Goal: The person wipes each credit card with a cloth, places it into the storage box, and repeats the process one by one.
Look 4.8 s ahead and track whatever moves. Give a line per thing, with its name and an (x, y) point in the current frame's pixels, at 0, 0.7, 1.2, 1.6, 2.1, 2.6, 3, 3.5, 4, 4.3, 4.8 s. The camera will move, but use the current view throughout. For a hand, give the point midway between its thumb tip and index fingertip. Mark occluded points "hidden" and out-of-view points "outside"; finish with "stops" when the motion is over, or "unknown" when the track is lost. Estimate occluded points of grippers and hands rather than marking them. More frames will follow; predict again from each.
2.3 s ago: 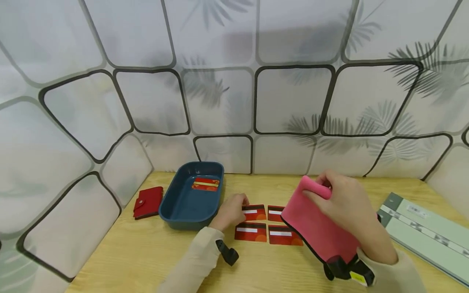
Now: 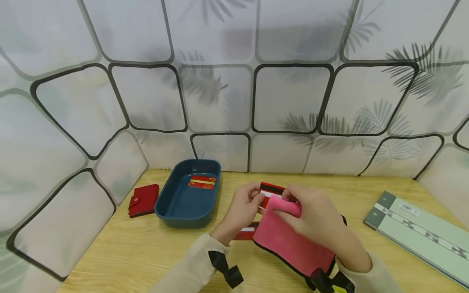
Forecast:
pink cloth with black trim: (292, 240) (292, 234) (297, 233) (301, 234) (307, 231) (329, 222) (327, 221) (319, 222) (313, 227) (309, 229) (294, 242)
red credit card: (272, 194) (279, 190) (278, 194) (277, 197) (279, 199) (272, 187) (267, 183) (267, 185) (270, 185) (269, 186) (277, 192)
left hand: (267, 196) (278, 198) (281, 199) (282, 200) (278, 197) (261, 186) (255, 182) (257, 185) (257, 181) (256, 183) (266, 192)
right hand: (280, 208) (282, 204) (287, 205) (289, 204) (296, 201) (318, 189) (318, 188) (312, 189) (303, 196) (298, 198) (278, 213)

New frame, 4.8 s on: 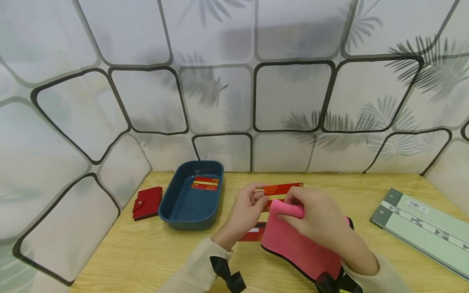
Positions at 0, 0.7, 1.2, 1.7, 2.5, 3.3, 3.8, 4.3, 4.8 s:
pink cloth with black trim: (299, 243) (299, 238) (303, 234) (318, 229) (330, 224) (321, 225) (321, 225) (319, 227) (316, 228)
red credit card: (281, 192) (280, 195) (276, 203) (281, 200) (270, 187) (218, 176) (195, 180) (206, 181) (204, 184)
left hand: (269, 192) (280, 200) (275, 199) (269, 195) (254, 184) (205, 172) (186, 174) (193, 177) (196, 172)
right hand: (282, 214) (283, 209) (290, 206) (303, 201) (315, 193) (306, 197) (305, 198) (301, 200) (299, 200)

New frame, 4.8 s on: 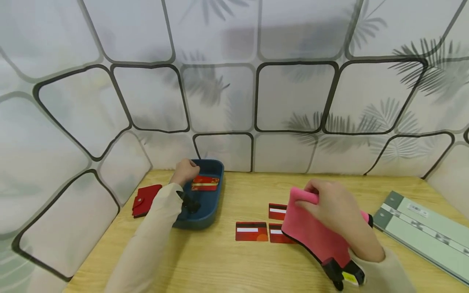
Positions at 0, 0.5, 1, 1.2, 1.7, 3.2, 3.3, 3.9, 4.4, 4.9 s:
pink cloth with black trim: (316, 230) (313, 231) (312, 231) (312, 231) (313, 231) (304, 247) (300, 250) (294, 245) (294, 243) (297, 241)
red credit card: (251, 231) (251, 231) (251, 231) (251, 232) (252, 232) (266, 198) (271, 199) (273, 200) (276, 200) (275, 203)
left hand: (197, 171) (220, 169) (248, 217) (246, 227) (243, 231) (253, 206) (258, 207) (272, 210) stops
right hand: (300, 201) (299, 200) (298, 201) (299, 201) (299, 200) (285, 219) (281, 220) (276, 217) (282, 213) (287, 211)

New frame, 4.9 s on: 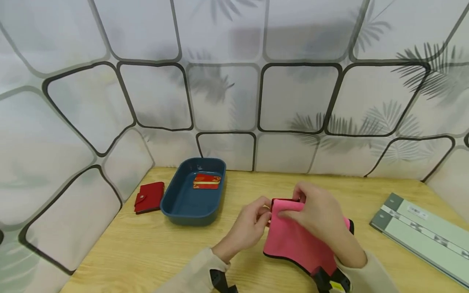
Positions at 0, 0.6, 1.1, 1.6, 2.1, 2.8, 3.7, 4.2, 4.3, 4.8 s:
pink cloth with black trim: (298, 239) (308, 233) (320, 224) (327, 222) (325, 223) (320, 222) (308, 250) (298, 246) stops
red credit card: (278, 202) (277, 206) (280, 200) (279, 200) (275, 202) (272, 209) (276, 199) (275, 204) (274, 205) (270, 212)
left hand: (275, 212) (270, 210) (263, 208) (264, 204) (261, 194) (265, 197) (260, 199) (274, 212) (274, 211) (269, 215)
right hand: (289, 210) (299, 200) (312, 192) (318, 187) (314, 187) (312, 186) (286, 221) (277, 216) (279, 215) (282, 211)

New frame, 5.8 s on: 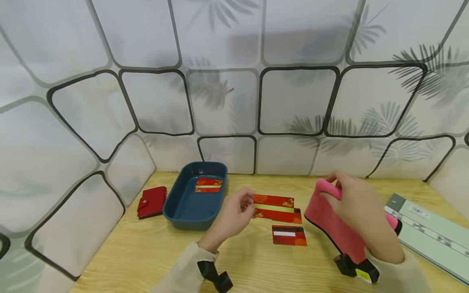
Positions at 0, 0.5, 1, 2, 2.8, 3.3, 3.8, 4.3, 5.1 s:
pink cloth with black trim: (336, 225) (326, 227) (326, 227) (330, 227) (334, 227) (333, 236) (338, 245) (336, 236) (325, 232)
red credit card: (273, 208) (223, 175) (200, 182) (211, 185) stops
red credit card: (294, 217) (294, 217) (294, 217) (294, 217) (294, 217) (294, 217) (292, 214) (286, 207) (292, 180)
left hand: (257, 201) (207, 174) (186, 181) (205, 169) (256, 198) (277, 208) (276, 210) (274, 208) (274, 190)
right hand: (323, 189) (317, 190) (316, 192) (318, 192) (322, 193) (322, 204) (327, 216) (322, 209) (311, 199)

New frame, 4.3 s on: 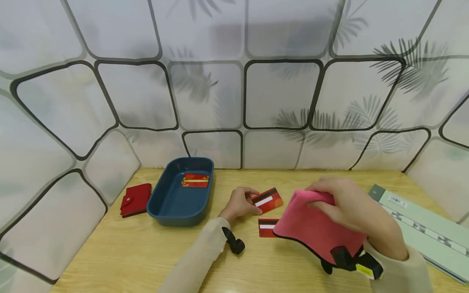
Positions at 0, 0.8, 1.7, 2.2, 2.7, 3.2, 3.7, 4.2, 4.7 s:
pink cloth with black trim: (318, 228) (307, 224) (295, 223) (293, 224) (294, 222) (299, 221) (323, 215) (312, 214) (309, 216)
red credit card: (267, 201) (271, 175) hidden hidden (271, 184) (269, 188) (270, 181) (268, 175) (267, 171)
left hand: (261, 202) (260, 185) (278, 188) (274, 190) (271, 189) (263, 187) (254, 180) (252, 172) (255, 171)
right hand: (305, 202) (295, 193) (282, 192) (280, 194) (285, 190) (291, 188) (312, 178) (306, 178) (300, 183)

